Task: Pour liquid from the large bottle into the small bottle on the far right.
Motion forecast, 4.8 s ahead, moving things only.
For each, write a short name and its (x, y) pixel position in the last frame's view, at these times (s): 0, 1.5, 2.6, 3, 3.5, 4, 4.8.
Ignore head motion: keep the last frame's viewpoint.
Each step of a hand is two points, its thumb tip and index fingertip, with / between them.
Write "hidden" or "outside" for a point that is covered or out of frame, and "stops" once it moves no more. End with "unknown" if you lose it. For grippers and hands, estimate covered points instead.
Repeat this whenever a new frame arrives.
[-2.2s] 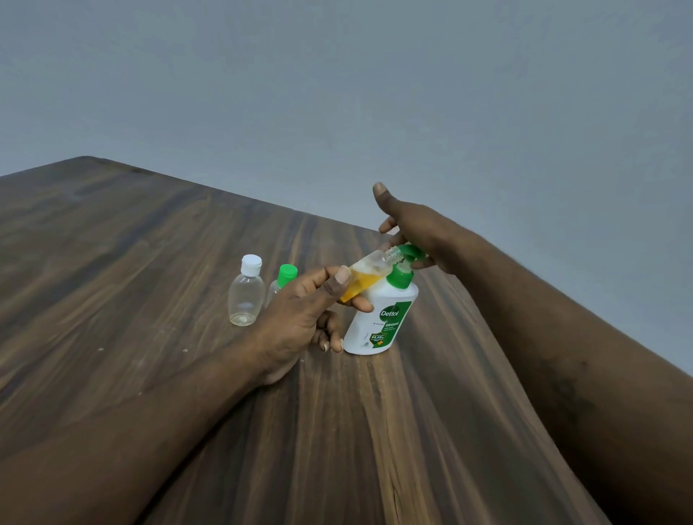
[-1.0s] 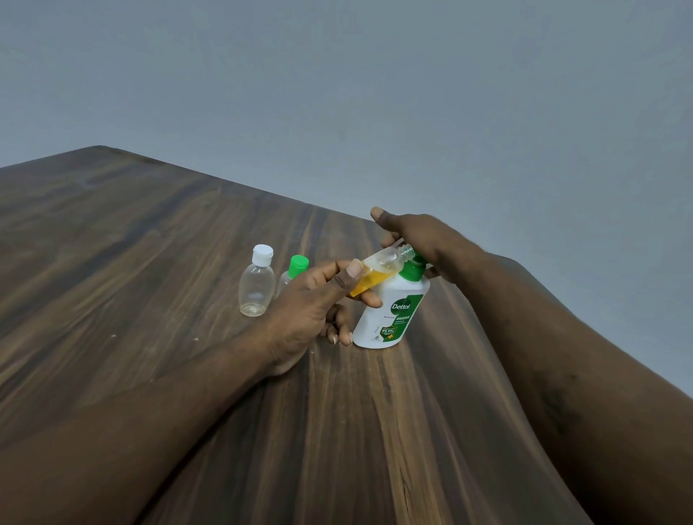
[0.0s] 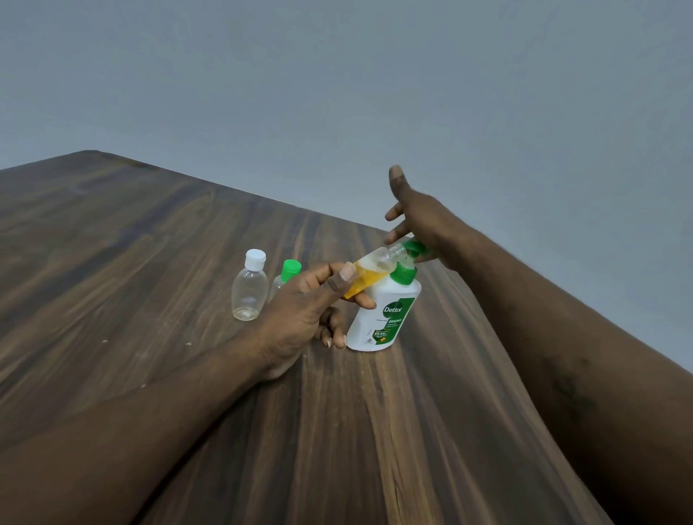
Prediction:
right hand: (393, 167)/(384, 220) (369, 203)/(373, 251) (388, 174)/(382, 230) (365, 204)/(372, 253) (373, 192)/(376, 244) (380, 181)/(377, 235) (390, 172)/(382, 225)

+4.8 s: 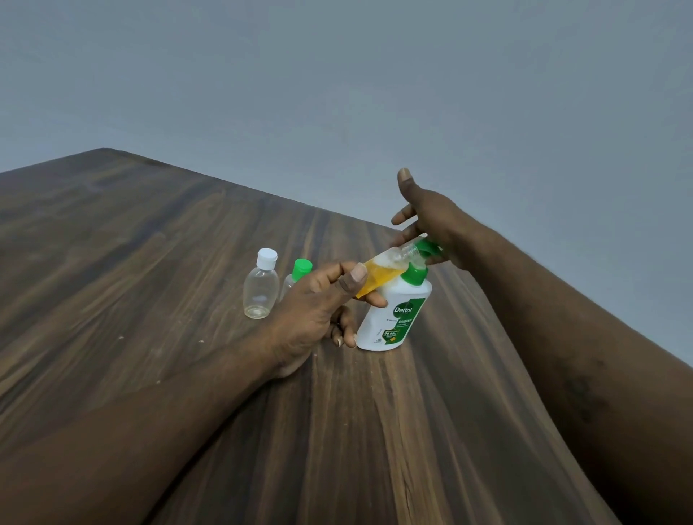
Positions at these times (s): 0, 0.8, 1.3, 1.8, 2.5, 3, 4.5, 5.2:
right hand: (403, 171)/(393, 224) (395, 174)/(392, 227) (386, 192)/(386, 244) (377, 205)/(383, 253) (379, 203)/(386, 253) (396, 175)/(393, 230) (391, 183)/(389, 236) (388, 180)/(387, 236)

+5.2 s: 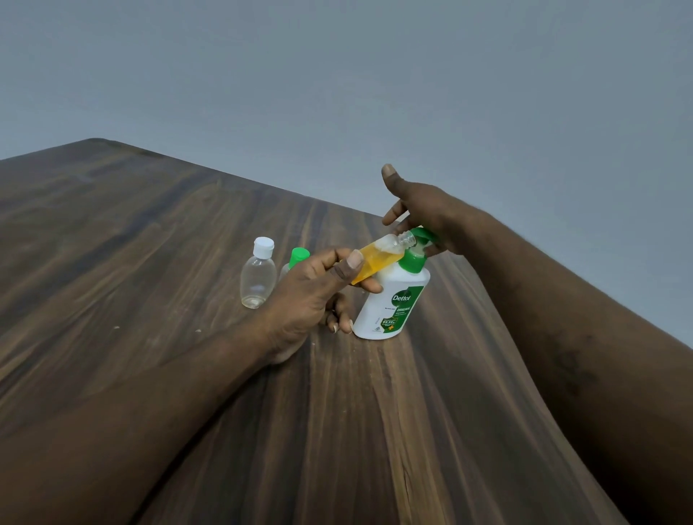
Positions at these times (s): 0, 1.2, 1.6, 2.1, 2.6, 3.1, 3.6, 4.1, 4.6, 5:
left hand: (356, 253)/(371, 266) (366, 268)/(374, 277) stops
right hand: (386, 168)/(385, 225) (375, 188)/(380, 241) (377, 186)/(384, 237) (388, 170)/(387, 226) (377, 192)/(382, 238) (375, 192)/(383, 240) (385, 170)/(390, 226) (376, 188)/(381, 240) (372, 191)/(380, 238) (390, 166)/(389, 223)

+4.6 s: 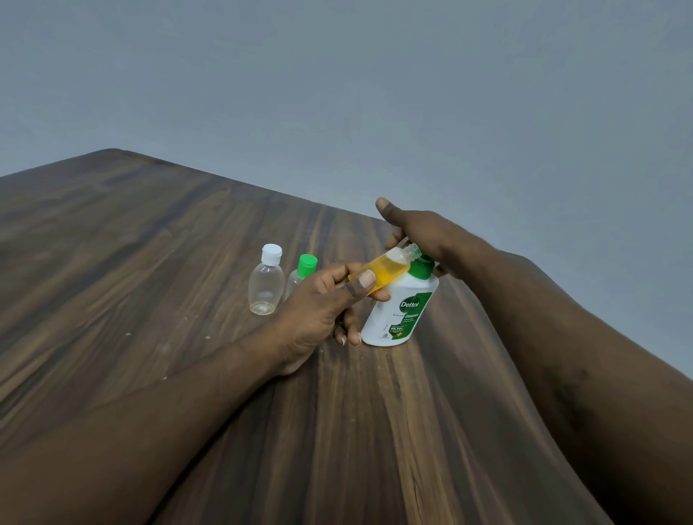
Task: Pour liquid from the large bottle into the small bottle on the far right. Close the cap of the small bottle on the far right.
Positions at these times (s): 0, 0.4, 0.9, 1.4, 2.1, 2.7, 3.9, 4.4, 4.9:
small slim clear bottle: (382, 271) (384, 269) (384, 271) (382, 271) (384, 269) (374, 269) (361, 299) (324, 314) (312, 318)
left hand: (369, 273)/(379, 282) (369, 273)/(383, 278) (371, 277)/(381, 284) (370, 274)/(381, 282) (371, 274)/(382, 279) (370, 280)/(376, 279) (374, 317)/(368, 287) (331, 339)/(332, 314) (321, 346)/(313, 323)
right hand: (380, 197)/(388, 244) (398, 172)/(397, 228) (384, 195)/(388, 245) (381, 194)/(388, 242) (383, 189)/(386, 243) (446, 175)/(406, 226) (386, 312)/(409, 281) (382, 315)/(406, 285) (419, 291)/(436, 292)

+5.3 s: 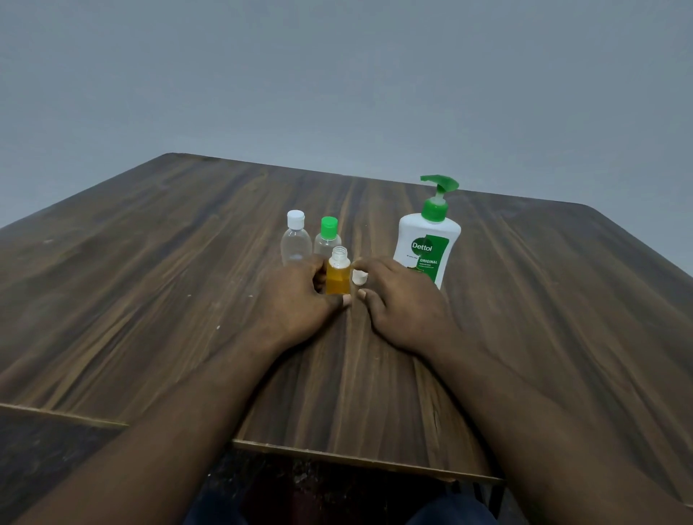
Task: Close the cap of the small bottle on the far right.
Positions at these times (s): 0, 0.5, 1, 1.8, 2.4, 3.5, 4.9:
small slim clear bottle: (338, 275) (341, 276) (356, 285) (363, 291) (356, 285) (362, 290) (253, 244)
small white cap: (360, 277) (364, 292) (375, 257) (367, 264) (358, 260) (365, 264) (250, 222)
left hand: (348, 299)/(339, 274) (356, 299)/(343, 273) (366, 309)/(355, 288) (370, 315)/(367, 286) (364, 310)/(350, 295) (369, 314)/(354, 297) (268, 261)/(248, 253)
right hand: (363, 289)/(354, 265) (357, 300)/(362, 285) (368, 265)/(376, 248) (358, 273)/(368, 256) (369, 264)/(375, 238) (362, 264)/(358, 257) (339, 288)/(349, 272)

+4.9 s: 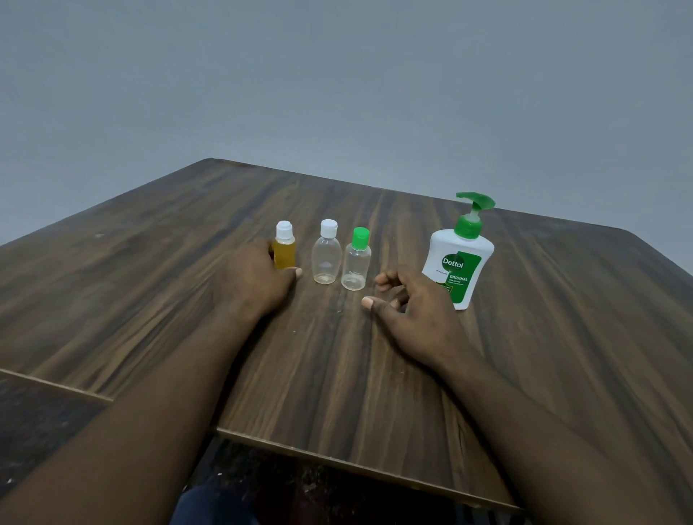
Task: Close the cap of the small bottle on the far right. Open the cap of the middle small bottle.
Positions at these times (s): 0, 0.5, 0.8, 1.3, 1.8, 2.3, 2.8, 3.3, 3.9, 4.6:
small slim clear bottle: (285, 250) (298, 251) stops
small white cap: (284, 228) (299, 227) stops
small clear bottle for green cap: (356, 265) (357, 261) (369, 266) (374, 266) (376, 259) (374, 265) (373, 268) (373, 262) stops
small green cap: (361, 237) (362, 236) (374, 242) (383, 240) (389, 234) (402, 249) (401, 253) (398, 241) (395, 240) (401, 241)
left hand: (298, 267)/(280, 259) (311, 269)/(296, 260) (311, 269)/(297, 259) (302, 269)/(291, 245) (380, 284)/(369, 254) (382, 279)/(366, 248) (379, 284)/(367, 257) (381, 276)/(363, 261) (379, 275)/(360, 261) (381, 275)/(366, 255)
right hand: (367, 299)/(378, 283) (343, 270)/(371, 234) (358, 273)/(370, 254) (359, 271)/(375, 254) (367, 249)/(373, 250) (379, 236)/(398, 257) (381, 238)/(400, 254) (382, 235)/(406, 247) (383, 246)/(397, 217) (389, 246)/(396, 233)

